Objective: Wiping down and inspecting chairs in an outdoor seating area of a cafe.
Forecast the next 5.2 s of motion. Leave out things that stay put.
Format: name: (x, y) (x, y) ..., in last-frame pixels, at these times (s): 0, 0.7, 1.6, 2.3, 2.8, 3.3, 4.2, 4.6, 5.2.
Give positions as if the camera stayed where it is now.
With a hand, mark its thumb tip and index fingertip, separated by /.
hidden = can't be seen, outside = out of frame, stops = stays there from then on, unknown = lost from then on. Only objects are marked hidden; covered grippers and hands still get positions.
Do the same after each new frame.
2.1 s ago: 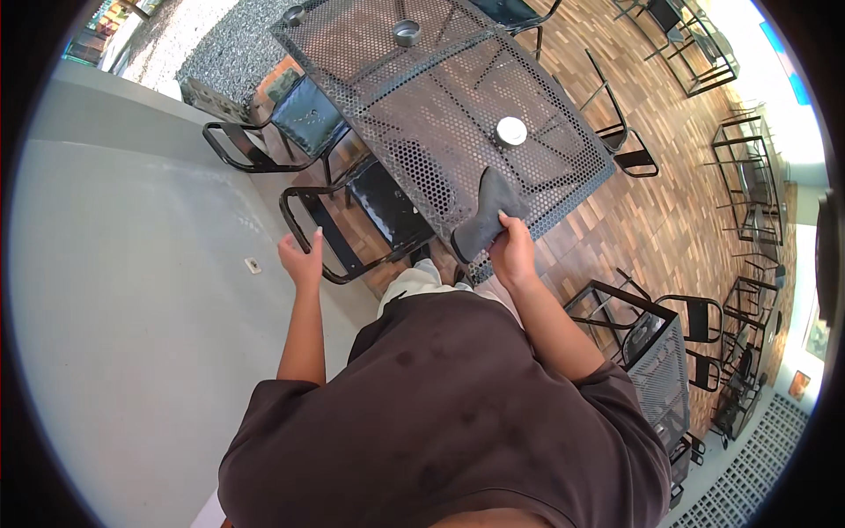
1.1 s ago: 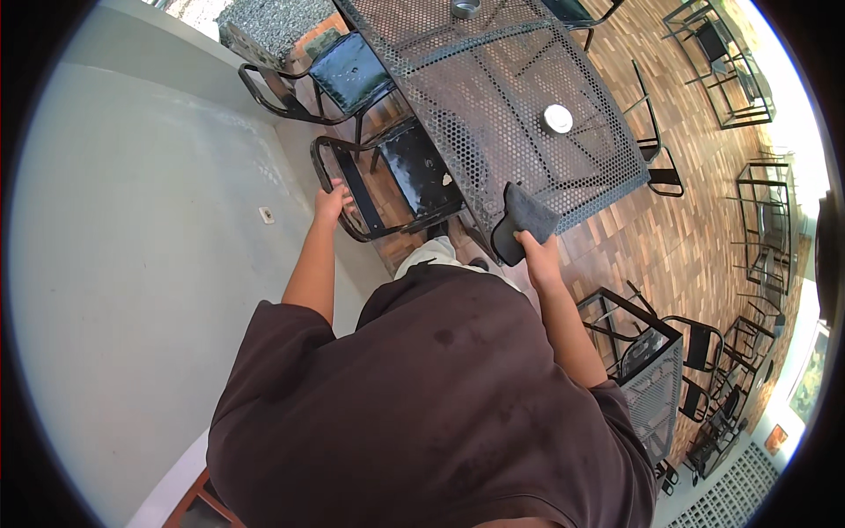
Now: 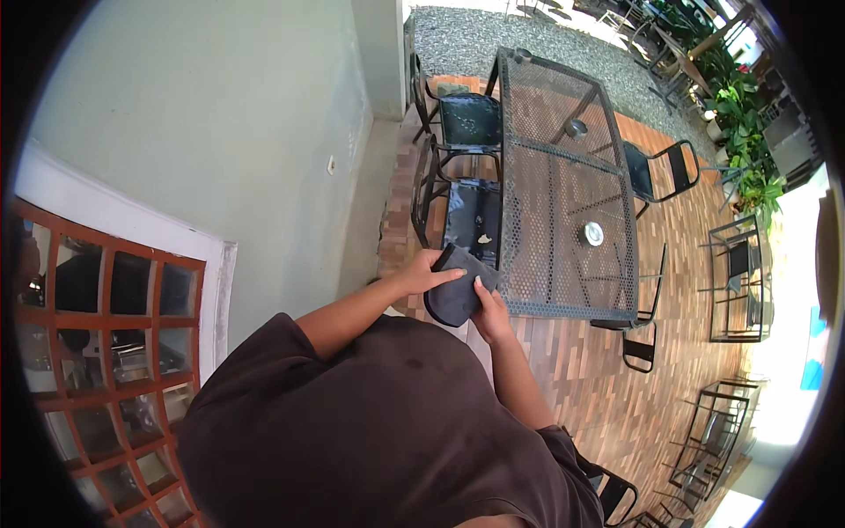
dark gray cleaning cloth: (458, 288) (321, 212) (362, 230) (315, 245) (292, 265) (277, 266) (279, 264) (275, 274) (311, 207)
black metal chair with chipped seat: (462, 215) (462, 215) (458, 212) (446, 202) (409, 211) (398, 204) (405, 208) (401, 215) (406, 202)
left hand: (460, 273)/(459, 269) (317, 193)/(319, 202) (351, 223)/(353, 226) (305, 234)/(310, 236) (278, 256)/(284, 256) (263, 260)/(271, 265) (267, 260)/(272, 266) (265, 272)/(268, 277) (300, 210)/(306, 202)
right hand: (478, 280)/(465, 274) (454, 213)/(453, 229) (432, 200)/(427, 232) (408, 182)/(408, 215) (364, 190)/(369, 221) (359, 186)/(365, 217) (364, 193)/(363, 220) (358, 204)/(359, 228) (392, 217)/(399, 231)

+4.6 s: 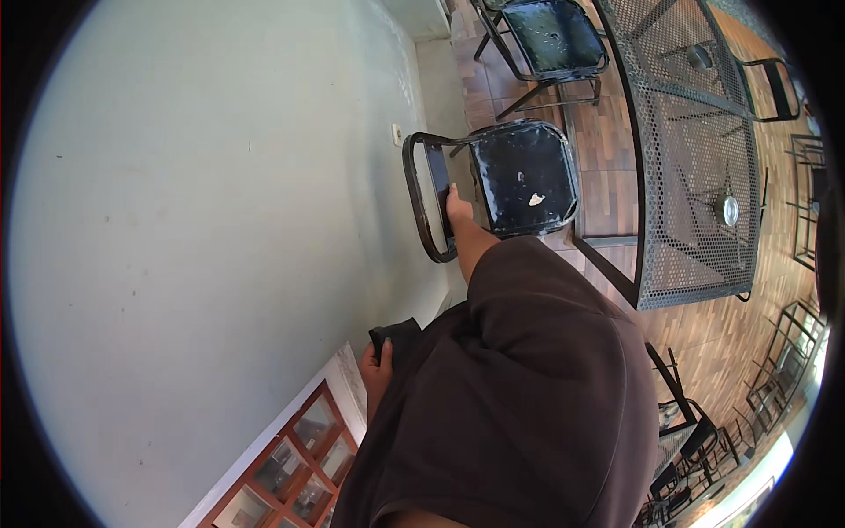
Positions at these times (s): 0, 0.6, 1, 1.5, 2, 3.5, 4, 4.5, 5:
dark gray cleaning cloth: (397, 335) (420, 269) (534, 246) (644, 269) (637, 318) (659, 320) (649, 350) (656, 332) (674, 331)
left hand: (386, 342)/(390, 341) (408, 283)/(409, 262) (513, 279)/(518, 253) (623, 324)/(624, 295) (623, 322)/(617, 320) (665, 342)/(665, 305) (648, 341)/(654, 316) (655, 322)/(650, 308) (672, 329)/(672, 321)
right hand: (452, 182)/(458, 203) (505, 203)/(515, 213) (559, 238)/(520, 254) (683, 260)/(644, 241) (657, 303)/(634, 288) (703, 283)/(644, 283) (693, 283)/(637, 317) (688, 299)/(655, 307) (702, 308)/(670, 314)

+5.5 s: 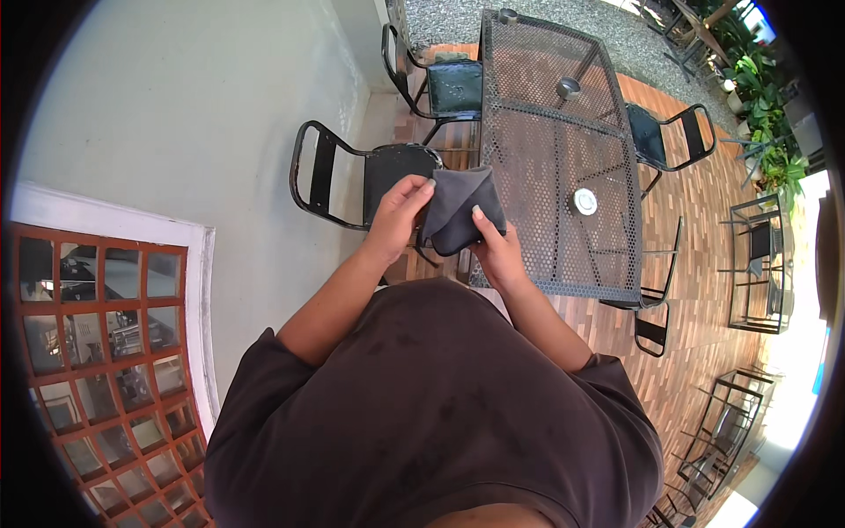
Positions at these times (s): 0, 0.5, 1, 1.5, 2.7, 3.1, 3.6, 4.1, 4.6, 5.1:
dark gray cleaning cloth: (461, 209) (449, 201) (437, 224) (434, 234) (510, 238) stops
left hand: (428, 188)/(435, 188) (387, 160)/(384, 156) (386, 179)/(390, 184) (376, 207)/(368, 207) (504, 202)/(499, 197) (509, 207)/(506, 201) (512, 210)/(509, 203) (514, 211)/(509, 203) (515, 219)/(512, 211) (515, 217)/(511, 210)
right hand: (478, 209)/(465, 207) (508, 206)/(502, 202) (492, 215)/(480, 216) (488, 220)/(480, 224) (531, 266)/(552, 262) (487, 268)/(506, 243) (488, 266)/(506, 242) (489, 270)/(492, 245) (491, 272)/(487, 248) (495, 264)/(492, 245)

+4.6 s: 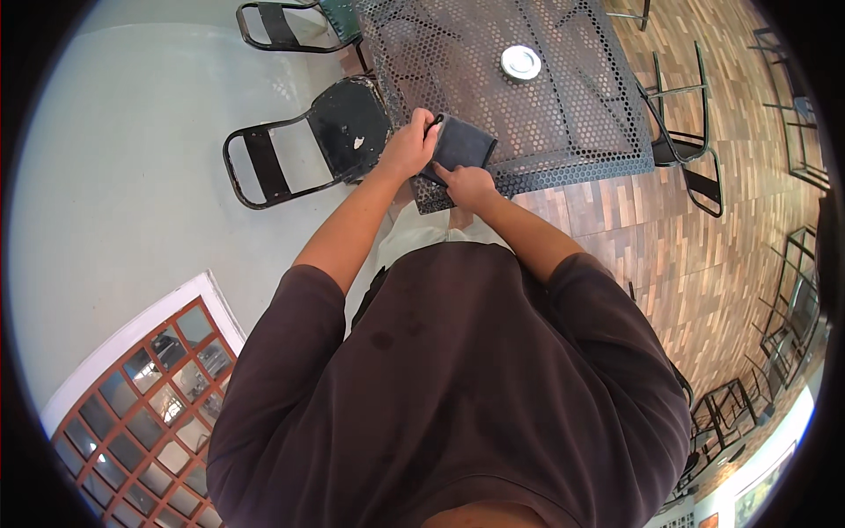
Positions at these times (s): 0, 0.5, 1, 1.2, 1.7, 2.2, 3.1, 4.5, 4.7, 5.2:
left hand: (435, 126)/(427, 120) (434, 126)/(426, 119) (430, 126)/(420, 121) (433, 126)/(423, 121) (432, 124)/(422, 118) (434, 123)/(424, 118) (430, 124)/(421, 120) (483, 149)/(474, 140) (486, 154)/(479, 144) (489, 165)/(484, 151)
right hand: (450, 188)/(435, 163) (450, 177)/(438, 158) (455, 157)/(448, 132) (463, 151)/(455, 121) (462, 160)/(449, 134) (460, 158)/(447, 139) (449, 181)/(434, 168) (521, 190)/(523, 184) (518, 191)/(519, 185) (505, 155)/(506, 148)

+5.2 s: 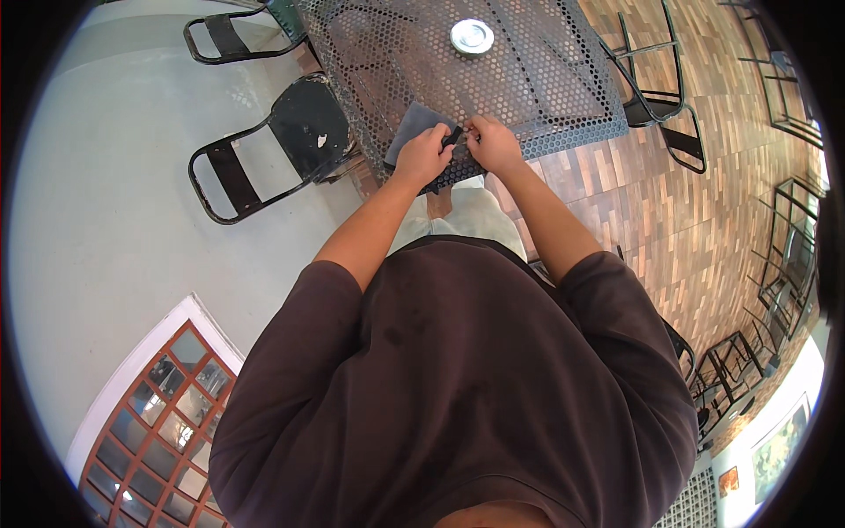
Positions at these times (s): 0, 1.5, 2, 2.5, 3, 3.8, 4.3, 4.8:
dark gray cleaning cloth: (419, 132) (428, 134) (427, 166) (355, 199) (330, 220) (318, 204) (243, 257) (292, 190)
left hand: (453, 147)/(446, 133) (384, 185)/(377, 180) (402, 170)/(388, 134) (331, 208)/(329, 190) (312, 208)/(310, 195) (297, 192)/(295, 173) (207, 189)/(217, 188) (264, 144)/(277, 158)
right hand: (469, 134)/(469, 127) (448, 127)/(458, 119) (455, 163)/(459, 149) (377, 201)/(380, 190) (352, 227)/(353, 216) (350, 225)/(351, 214) (260, 279)/(266, 245) (315, 190)/(310, 162)

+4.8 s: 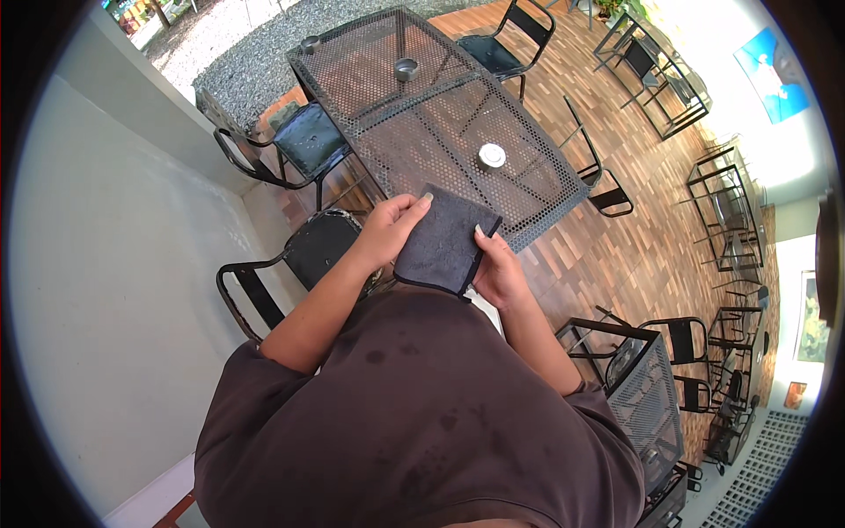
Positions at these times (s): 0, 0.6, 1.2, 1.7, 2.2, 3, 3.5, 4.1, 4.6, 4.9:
dark gray cleaning cloth: (446, 242) (444, 234) (442, 242) (443, 242) (441, 242) (453, 227) (453, 222) (444, 231) (431, 237) (428, 233)
left hand: (425, 200)/(427, 218) (414, 197)/(411, 219) (411, 207)/(413, 224) (410, 231)/(410, 243) (412, 234)/(404, 245) (419, 245)/(418, 204) (405, 228)/(408, 197) (411, 226)/(407, 213) (395, 229)/(394, 230) (388, 226)/(389, 220)
right hand: (479, 230)/(460, 219) (480, 221)/(458, 211) (475, 229)/(455, 219) (481, 227)/(458, 219) (479, 228)/(458, 221) (494, 217)/(464, 206) (503, 220)/(471, 206) (483, 225)/(452, 214) (468, 232)/(438, 222) (469, 233)/(442, 222)

